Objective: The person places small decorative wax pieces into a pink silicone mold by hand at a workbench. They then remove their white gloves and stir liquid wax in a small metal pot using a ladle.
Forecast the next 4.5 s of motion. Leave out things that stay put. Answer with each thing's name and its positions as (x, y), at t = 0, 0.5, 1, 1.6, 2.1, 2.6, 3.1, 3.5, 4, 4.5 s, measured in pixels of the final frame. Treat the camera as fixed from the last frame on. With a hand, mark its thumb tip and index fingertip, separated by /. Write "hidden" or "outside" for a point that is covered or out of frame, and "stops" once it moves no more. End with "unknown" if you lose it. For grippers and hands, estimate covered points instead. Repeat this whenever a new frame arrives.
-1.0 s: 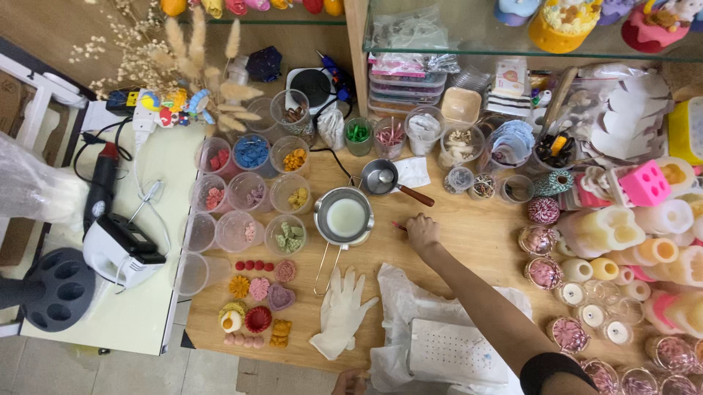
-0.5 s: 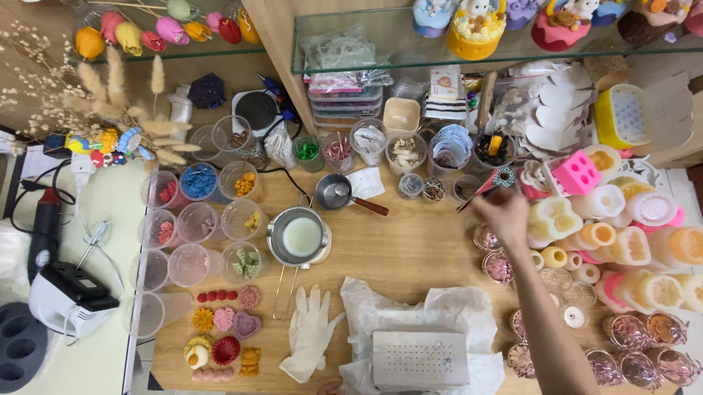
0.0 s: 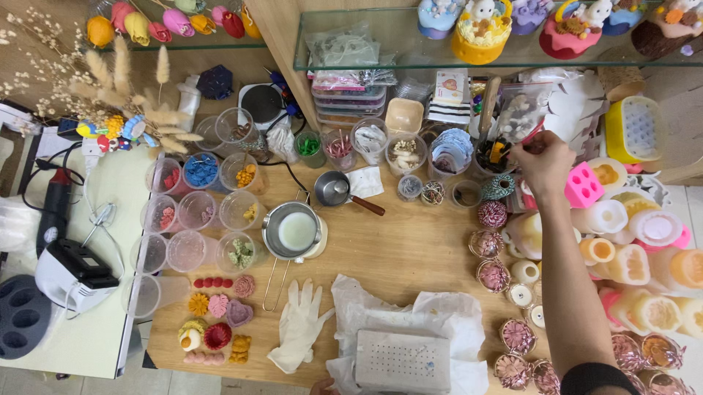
thin red-handled craft tool: (529, 137) (512, 144) (506, 154) stops
small metal spoon: (337, 189) (337, 189) (337, 189) (327, 185) (304, 207) (294, 222) (292, 214) (298, 231) stops
small metal pot with wooden handle: (333, 189) (333, 189) (333, 189) (333, 189) (333, 189) (333, 189) (333, 189) (333, 189) (330, 189) (319, 169)
left hand: (344, 378)/(334, 367) (344, 380)/(334, 373) (336, 385)/(328, 374) (306, 392)/(294, 385) outside/(309, 394) outside outside outside outside (307, 370)/(299, 354)
right hand: (520, 146)/(528, 145) (495, 152)/(518, 134) (361, 212)/(361, 183) (329, 202)/(318, 191) (326, 207)/(323, 198) (307, 227)/(305, 221) (303, 224)/(297, 214) (308, 221)/(304, 212) (359, 209)/(362, 196) (352, 196)/(356, 190)

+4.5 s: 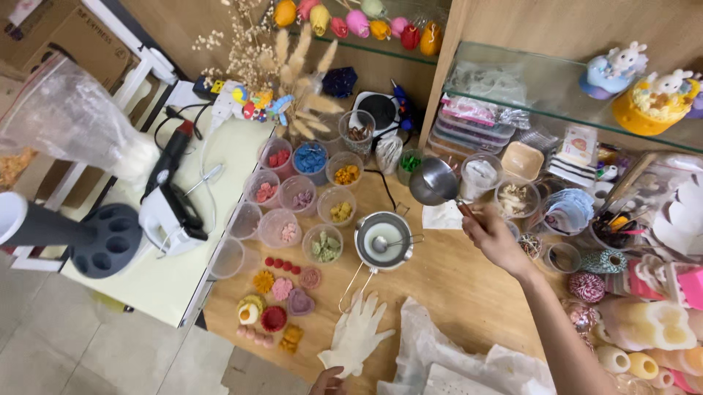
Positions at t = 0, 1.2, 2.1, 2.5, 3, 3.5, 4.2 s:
small metal pot with wooden handle: (434, 182) (371, 87) stops
paper-lined tray with white perforated box: (461, 371) (461, 371) (461, 371) (462, 375) (478, 294) stops
white latex glove: (356, 336) (356, 336) (356, 336) (356, 336) (356, 336) (356, 336) (390, 317)
left hand: (352, 374)/(346, 355) (358, 343)/(366, 331) (396, 336)/(400, 342) (381, 324)/(397, 334) (394, 263)/(414, 277) (406, 289)/(403, 286) (403, 329)/(388, 311)
right hand: (464, 217)/(466, 212) (442, 173)/(439, 158) outside outside/(521, 385) (572, 330)/(531, 324) (556, 348)/(540, 337) (502, 369)/(505, 359)

